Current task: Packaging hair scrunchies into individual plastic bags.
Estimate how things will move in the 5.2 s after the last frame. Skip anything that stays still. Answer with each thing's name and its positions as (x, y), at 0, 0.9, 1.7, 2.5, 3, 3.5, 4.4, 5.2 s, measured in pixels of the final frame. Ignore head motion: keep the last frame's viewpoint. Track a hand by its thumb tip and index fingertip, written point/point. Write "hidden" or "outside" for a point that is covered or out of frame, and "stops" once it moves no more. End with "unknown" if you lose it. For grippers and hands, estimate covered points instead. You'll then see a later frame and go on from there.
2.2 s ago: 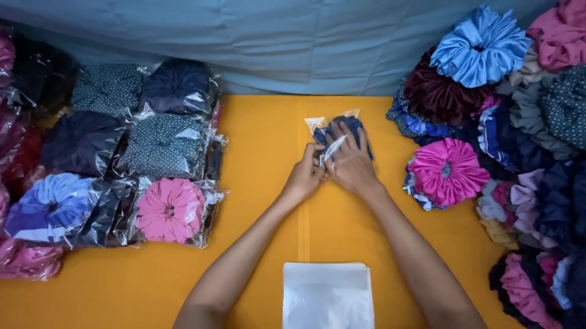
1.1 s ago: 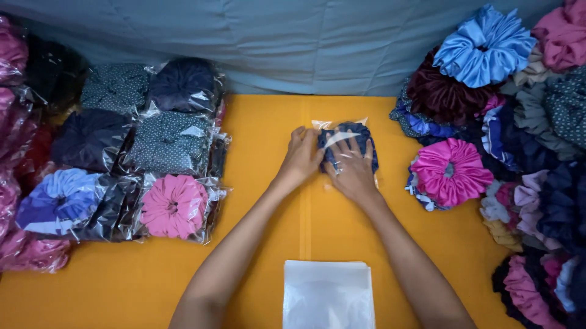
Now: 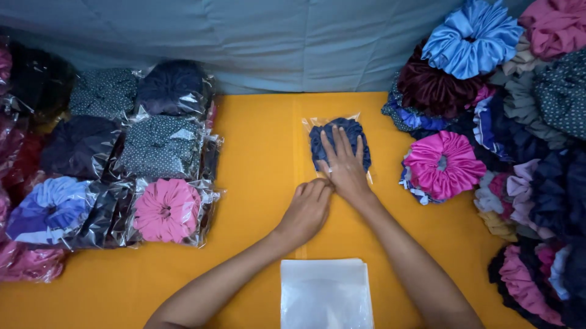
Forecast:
navy scrunchie in clear plastic bag: (339, 147) (334, 149) (330, 152) (329, 149) (329, 149) (327, 147) (331, 149) (331, 151)
left hand: (327, 204)/(333, 192) (328, 215)/(331, 194) (328, 218)/(335, 194) (335, 217)/(336, 193) (334, 217)/(335, 192) (338, 159)/(346, 138) (340, 156)/(352, 138) (337, 150)/(349, 134)
right hand: (322, 161)/(322, 133) (320, 159)/(314, 135) (333, 184)/(332, 156) (322, 174)/(321, 142) (314, 168)/(316, 143) (316, 178)/(317, 148) (342, 199)/(335, 188) (336, 199)/(335, 176)

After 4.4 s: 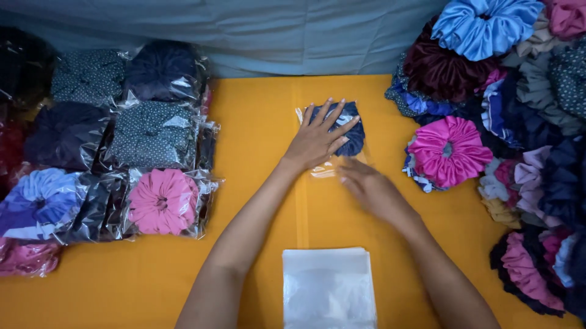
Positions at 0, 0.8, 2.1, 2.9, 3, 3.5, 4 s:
left hand: (344, 140)/(357, 120) (341, 133)/(353, 116) (344, 141)/(357, 126) (342, 147)/(357, 131) (342, 147)/(356, 131) (343, 149)/(358, 133) (338, 156)/(333, 151)
right hand: (345, 184)/(339, 173) (340, 184)/(339, 160) (353, 169)/(353, 166) (373, 155)/(364, 149) (379, 155)/(362, 151) (365, 159)/(363, 156) (363, 149)/(366, 144)

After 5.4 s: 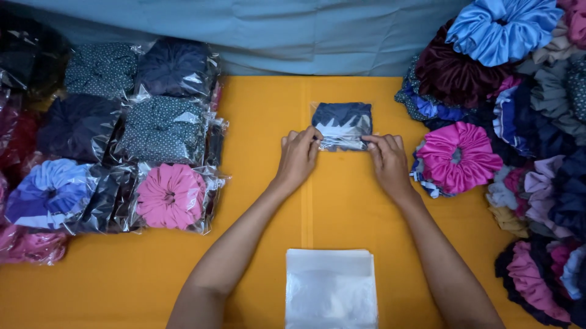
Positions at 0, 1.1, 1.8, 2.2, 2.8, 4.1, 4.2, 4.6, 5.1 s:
navy scrunchie in clear plastic bag: (342, 126) (352, 149) (352, 160) (350, 160) (345, 160) (342, 162) stops
left hand: (318, 144)/(320, 140) (330, 140)/(322, 140) (343, 154)/(338, 130) (347, 159)/(338, 131) (346, 158)/(337, 132) (331, 152)/(331, 148) (324, 150)/(323, 134) (323, 151)/(312, 134) (313, 143)/(309, 133)
right hand: (371, 146)/(363, 138) (378, 140)/(377, 143) (366, 142)/(370, 146) (363, 142)/(371, 145) (351, 160)/(357, 132) (351, 165)/(355, 138) (351, 165)/(356, 138) (358, 162)/(354, 137) (357, 167)/(358, 138)

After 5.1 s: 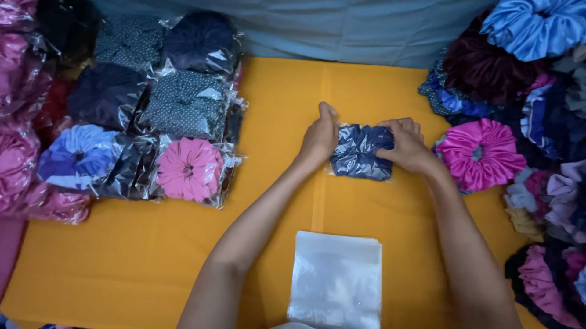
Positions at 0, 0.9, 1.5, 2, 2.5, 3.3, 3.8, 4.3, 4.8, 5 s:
navy scrunchie in clear plastic bag: (363, 151) (234, 177) (181, 165) (178, 165) (178, 164) (178, 165) (185, 168) stops
hot pink satin scrunchie: (478, 154) (478, 154) (478, 154) (478, 154) (478, 154) (478, 154) (478, 154) (479, 147) (491, 144) (463, 130)
left hand: (335, 126)/(332, 115) (199, 172)/(202, 157) (217, 175)/(190, 148) (223, 194)/(203, 150) (221, 192)/(202, 149) (221, 193)/(202, 151) (294, 187)/(287, 153) (399, 176)/(411, 171) (384, 159)/(391, 152) (376, 142)/(385, 137)
right hand: (376, 154)/(380, 124) (250, 181)/(253, 148) (192, 162)/(207, 133) (247, 144)/(245, 132) (246, 176)/(241, 162) (286, 200)/(274, 188) (440, 160)/(442, 142) (437, 153)/(473, 132) (459, 153)/(497, 125) (434, 151)/(471, 116)

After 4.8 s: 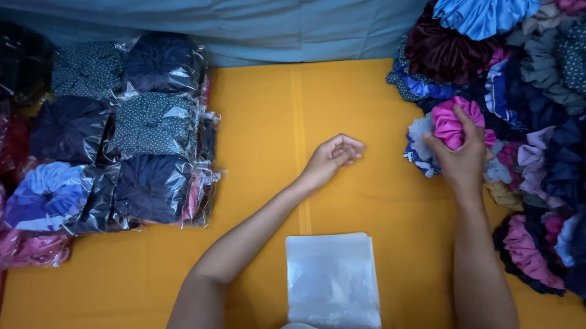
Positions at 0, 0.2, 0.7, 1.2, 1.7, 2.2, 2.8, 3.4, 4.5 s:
hot pink satin scrunchie: (460, 124) (429, 114) (334, 130) (332, 130) (334, 132) (332, 127) (332, 126) (331, 124) (327, 118)
left hand: (353, 153)/(359, 144) (341, 136)/(351, 131) (322, 128)/(311, 116) (309, 133)/(301, 117) (310, 163)/(318, 150) (313, 156)/(311, 152) (317, 159)/(318, 148) (322, 158)/(322, 144) (321, 151)/(318, 148)
right hand: (423, 138)/(455, 105) (397, 139)/(426, 100) (351, 160)/(331, 142) (334, 156)/(321, 145) (319, 167)/(325, 151) (329, 163)/(326, 148) (329, 163)/(327, 153) (325, 159)/(324, 147) (325, 156)/(331, 143)

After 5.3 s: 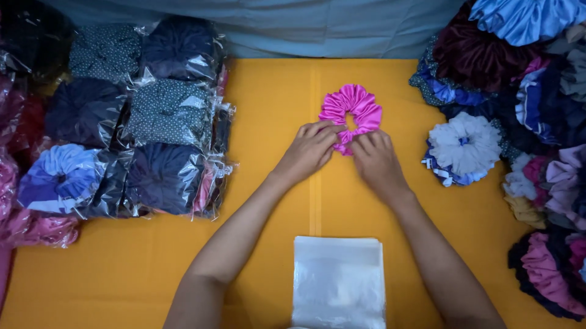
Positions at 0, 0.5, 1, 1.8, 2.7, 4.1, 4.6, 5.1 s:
right hand: (354, 155)/(350, 146) (349, 156)/(348, 148) (346, 157)/(344, 139) (354, 153)/(350, 147) (357, 161)/(358, 149) (341, 161)/(348, 144) (361, 153)/(361, 146) (367, 150)/(364, 146)

